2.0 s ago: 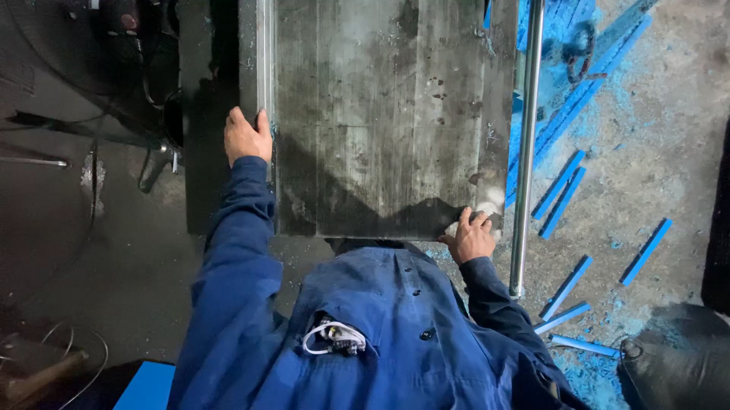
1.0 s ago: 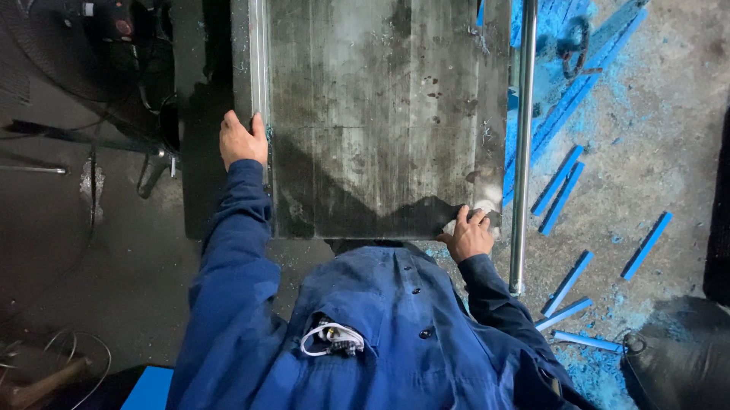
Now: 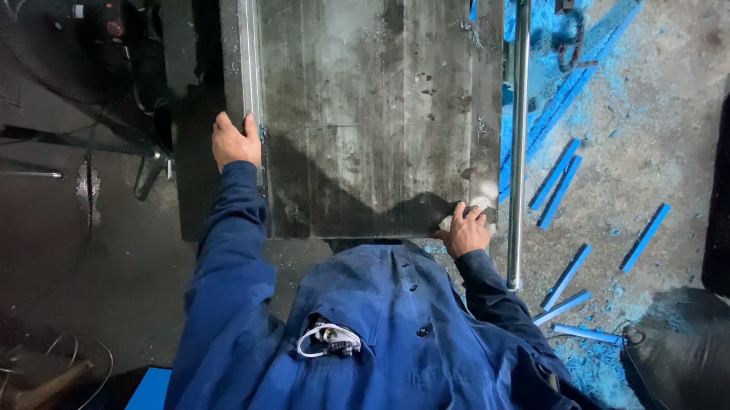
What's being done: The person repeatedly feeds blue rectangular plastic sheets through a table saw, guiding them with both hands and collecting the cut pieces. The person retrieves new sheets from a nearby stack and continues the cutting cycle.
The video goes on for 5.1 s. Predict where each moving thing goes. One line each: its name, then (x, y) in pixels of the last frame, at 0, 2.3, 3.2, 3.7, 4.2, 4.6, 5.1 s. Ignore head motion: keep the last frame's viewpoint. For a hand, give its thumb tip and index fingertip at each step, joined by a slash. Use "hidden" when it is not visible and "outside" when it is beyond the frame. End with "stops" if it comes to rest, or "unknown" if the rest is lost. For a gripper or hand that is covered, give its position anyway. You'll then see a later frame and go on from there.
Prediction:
blue rectangular plastic panel: hidden hidden (377, 37) (369, 47) (373, 58) (371, 91) (373, 174)
left hand: (251, 115)/(224, 116) (255, 114)/(226, 108) (279, 91)/(252, 63) (323, 46)/(309, 19) (323, 73)/(311, 44) (325, 131)/(313, 104) (328, 241)/(315, 216)

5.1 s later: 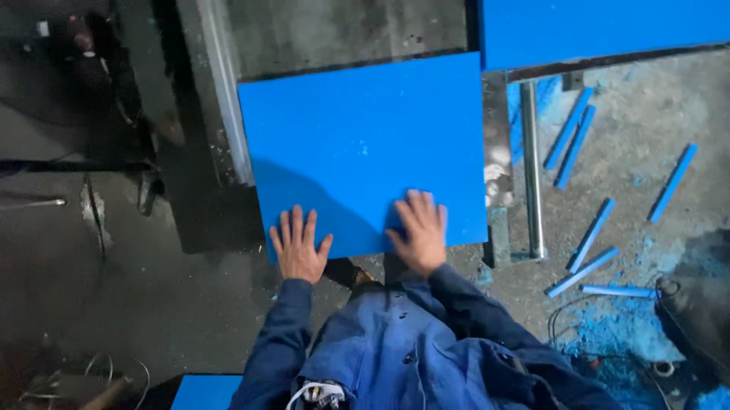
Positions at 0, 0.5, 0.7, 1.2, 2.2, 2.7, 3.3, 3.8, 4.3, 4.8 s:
blue rectangular plastic panel: (367, 157) (367, 160) (371, 165) (447, 164) outside stops
left hand: (330, 236)/(312, 211) (289, 239)/(261, 243) (293, 242)/(267, 244) (366, 257)/(342, 257) (723, 122)/(701, 107) (533, 219)/(528, 220) (297, 237)/(282, 226) (286, 204)/(261, 196) (331, 187)/(309, 174) (322, 187)/(303, 175)
right hand: (394, 230)/(406, 199) (476, 229)/(466, 228) (485, 234)/(477, 235) (574, 224)/(561, 225) (593, 344)/(587, 348) (620, 281)/(615, 281) (533, 274)/(537, 278) (556, 253)/(557, 256) (560, 273)/(558, 278) (549, 269)/(549, 273)

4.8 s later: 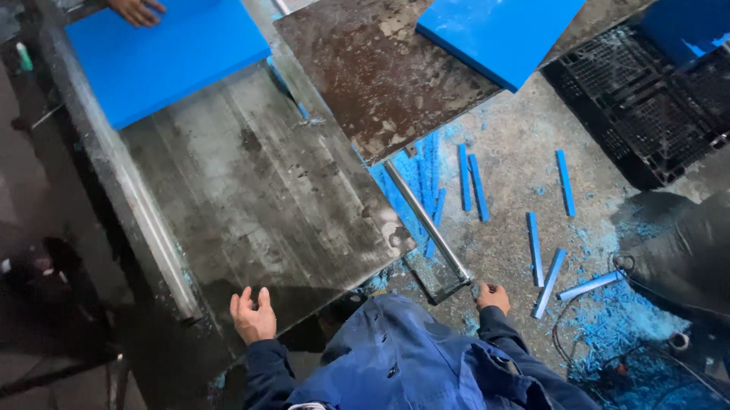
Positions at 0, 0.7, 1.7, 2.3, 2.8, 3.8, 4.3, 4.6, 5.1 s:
blue rectangular plastic panel: (167, 52) (167, 52) (167, 52) (167, 52) (167, 52) (167, 52) (167, 52) (225, 137) (211, 128)
left hand: (264, 291)/(247, 288) (239, 312)/(223, 311) (265, 300)/(247, 300) (285, 296)/(269, 293) (270, 282)/(255, 278) (240, 249)/(220, 245) (227, 174)/(206, 169) (215, 145)/(194, 137) (192, 149)/(166, 139)
right hand: (483, 282)/(488, 287) (471, 272)/(478, 279) (475, 264)/(475, 277) (476, 276)/(475, 288) (467, 281)/(467, 285) (468, 306)/(474, 312) (450, 317)/(454, 327) (431, 306)/(433, 308) (231, 168)/(226, 148)

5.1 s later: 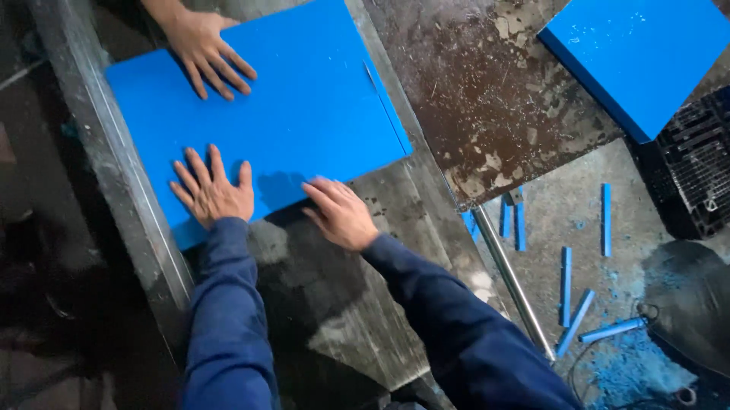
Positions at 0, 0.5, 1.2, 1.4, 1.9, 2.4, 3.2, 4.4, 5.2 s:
blue rectangular plastic panel: (253, 120) (259, 165) (370, 347) outside outside outside outside hidden hidden
long blue plastic offcut strip: (388, 108) (388, 108) (388, 108) (388, 108) (388, 108) (388, 108) (388, 108) (556, 247) hidden
left hand: (245, 165)/(210, 146) (258, 202)/(223, 182) (297, 295)/(262, 277) (322, 351)/(288, 332) outside outside (563, 278)/(557, 291) (554, 327)/(551, 328) outside
right hand: (311, 213)/(308, 186) (300, 216)/(307, 177) (341, 308)/(346, 268) (369, 367)/(374, 324) (467, 388)/(472, 370) (512, 409)/(500, 388) outside outside outside

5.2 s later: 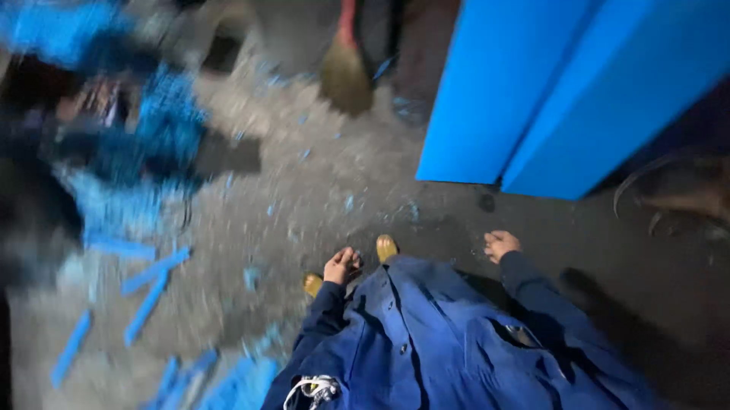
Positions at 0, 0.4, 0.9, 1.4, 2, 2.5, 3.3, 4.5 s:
long blue plastic sheet: (508, 85) (508, 85) (508, 85) (479, 25) (489, 85) (483, 150) (359, 277) (371, 296)
left hand: (346, 248)/(350, 249) (365, 139)/(366, 146) outside outside outside/(465, 6) (439, 103)/(443, 109) (220, 259)/(230, 255) (215, 355)/(217, 385)
right hand: (482, 235)/(485, 234) (500, 261)/(503, 266) (496, 220)/(494, 225) unknown

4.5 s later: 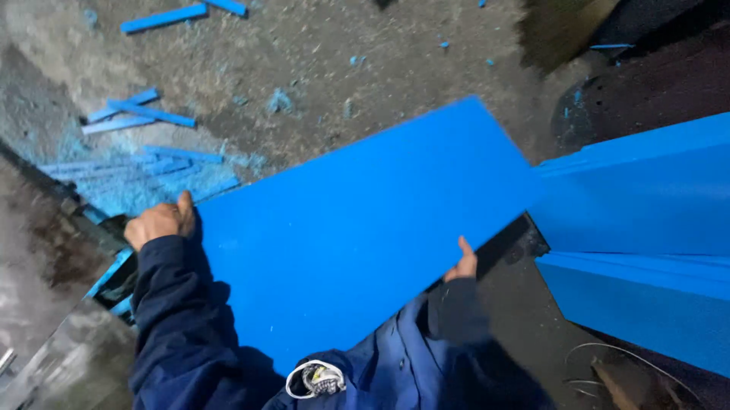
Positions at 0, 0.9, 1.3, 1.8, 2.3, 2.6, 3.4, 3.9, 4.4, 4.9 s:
long blue plastic sheet: (354, 233) (98, 153) (39, 138) outside outside outside (16, 220) outside outside outside
left hand: (189, 200)/(171, 223) (98, 366)/(145, 368) (123, 329)/(167, 331) (139, 302)/(140, 310) (129, 304)/(122, 314) (71, 356)/(81, 360) (162, 324)/(182, 312) (110, 288)/(147, 297) outside/(22, 302) (93, 320)/(105, 341)
right hand: (462, 238)/(451, 232) (19, 20)/(40, 29) outside outside outside outside (21, 306)/(13, 304) outside outside (24, 243)/outside

